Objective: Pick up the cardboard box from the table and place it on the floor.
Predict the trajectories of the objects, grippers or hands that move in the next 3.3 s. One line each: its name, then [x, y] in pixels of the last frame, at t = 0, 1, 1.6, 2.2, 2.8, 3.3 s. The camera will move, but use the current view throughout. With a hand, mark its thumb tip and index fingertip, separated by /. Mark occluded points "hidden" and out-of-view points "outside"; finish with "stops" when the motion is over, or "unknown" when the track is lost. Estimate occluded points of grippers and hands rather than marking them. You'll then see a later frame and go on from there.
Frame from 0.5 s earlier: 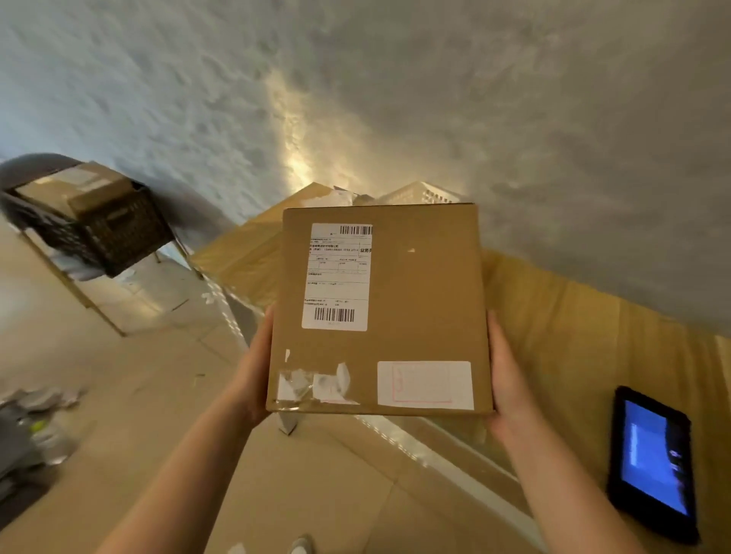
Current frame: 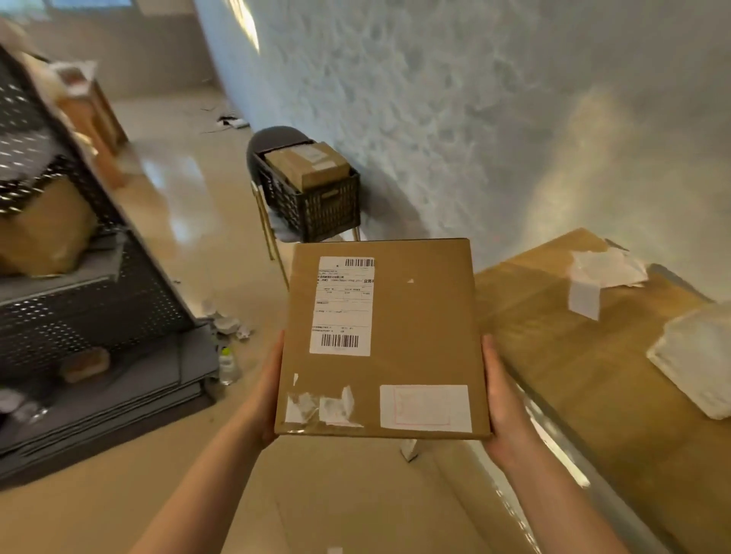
square cardboard box with shipping label and torn sticker remnants: [383, 337] [265, 152] [268, 121] [280, 119] [287, 140] [288, 139]
left hand: [289, 327]/[327, 341] [220, 160]/[240, 155] [231, 126]/[245, 134] [255, 124]/[264, 125] [274, 146]/[266, 151] [275, 143]/[266, 145]
right hand: [484, 337]/[442, 346] [310, 142]/[298, 156] [298, 106]/[293, 122] [302, 108]/[304, 124] [302, 129]/[308, 142] [304, 131]/[314, 142]

